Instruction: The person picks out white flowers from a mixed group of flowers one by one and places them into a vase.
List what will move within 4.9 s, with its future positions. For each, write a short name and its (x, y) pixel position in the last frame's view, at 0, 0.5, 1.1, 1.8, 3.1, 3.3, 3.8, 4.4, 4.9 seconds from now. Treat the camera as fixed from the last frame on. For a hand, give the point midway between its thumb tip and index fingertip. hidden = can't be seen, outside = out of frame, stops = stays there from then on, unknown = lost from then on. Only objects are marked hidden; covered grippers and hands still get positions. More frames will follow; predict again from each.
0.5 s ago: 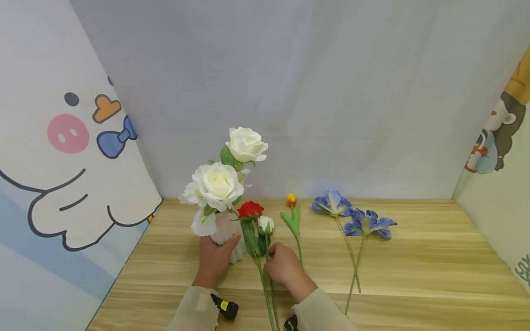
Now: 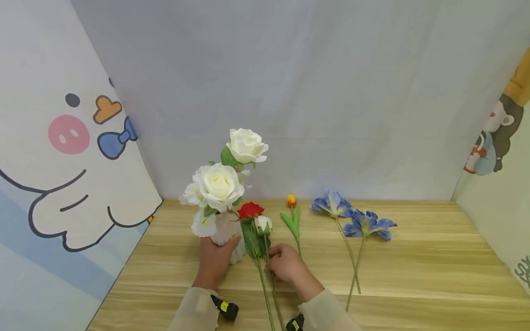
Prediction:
white rosebud with leafy stem: (264, 231) (267, 225) (270, 210) (285, 182) (326, 159) (330, 155) (337, 146) (327, 149) (316, 146)
right hand: (264, 254) (265, 249) (266, 237) (269, 216) (284, 187) (286, 183) (288, 173) (279, 173) (271, 172)

